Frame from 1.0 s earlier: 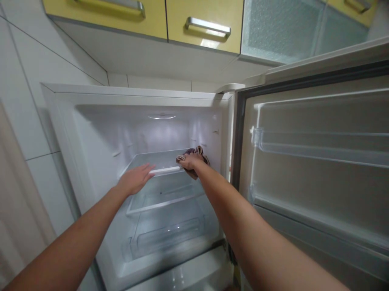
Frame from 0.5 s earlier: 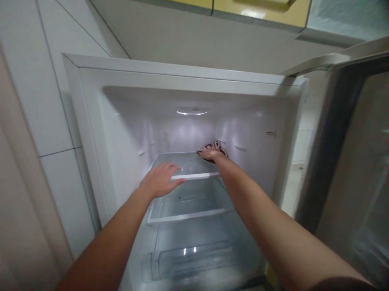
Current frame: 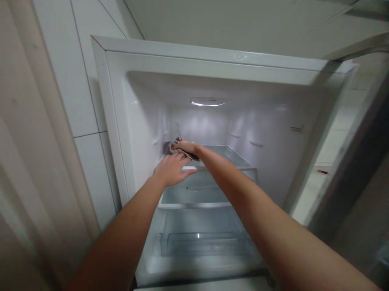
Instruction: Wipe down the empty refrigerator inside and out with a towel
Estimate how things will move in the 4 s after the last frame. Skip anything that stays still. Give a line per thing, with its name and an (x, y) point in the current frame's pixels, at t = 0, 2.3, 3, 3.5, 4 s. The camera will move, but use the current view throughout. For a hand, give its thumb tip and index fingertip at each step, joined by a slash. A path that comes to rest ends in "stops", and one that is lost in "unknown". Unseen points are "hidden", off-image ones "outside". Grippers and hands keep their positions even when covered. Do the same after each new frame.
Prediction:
brown patterned towel: hidden (182, 190) (223, 183) (197, 171) (176, 198)
left hand: (194, 170)/(190, 161) (192, 165)/(189, 159) (194, 270)/(211, 258) unknown

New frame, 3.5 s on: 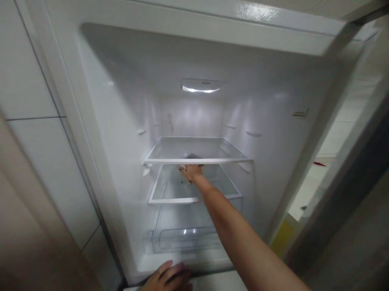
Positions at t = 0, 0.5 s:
brown patterned towel: (192, 164) (169, 193)
right hand: (179, 169)/(183, 165) (162, 204)/(161, 190)

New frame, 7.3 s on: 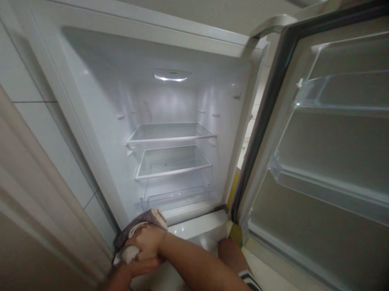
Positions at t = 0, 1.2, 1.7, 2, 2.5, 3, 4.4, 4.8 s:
brown patterned towel: (139, 230) (213, 224) (213, 223) (212, 222) (212, 220) (217, 219) (155, 195) (177, 198)
clear plastic drawer: (176, 192) (174, 203) (189, 228) (192, 235) (173, 172) (174, 164) stops
right hand: (132, 256)/(128, 251) (209, 241)/(203, 215) unknown

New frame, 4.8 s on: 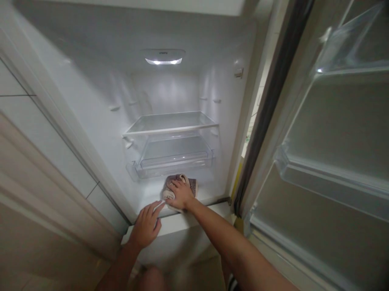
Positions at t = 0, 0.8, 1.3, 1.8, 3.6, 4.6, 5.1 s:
brown patterned towel: (179, 190) (168, 190) (160, 189) (190, 197) (153, 189) (202, 177) (193, 182)

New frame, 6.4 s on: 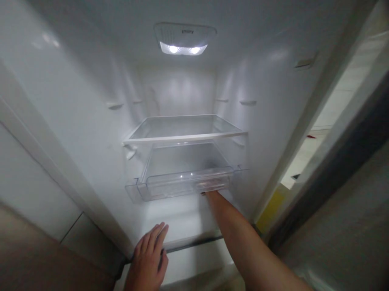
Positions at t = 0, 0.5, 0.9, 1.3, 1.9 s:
brown patterned towel: (175, 209) (164, 205) (186, 225) (216, 212) hidden
left hand: (160, 249)/(169, 227) (157, 252)/(163, 241) (157, 252)/(161, 241) (161, 249)/(169, 227) (163, 253)/(167, 227)

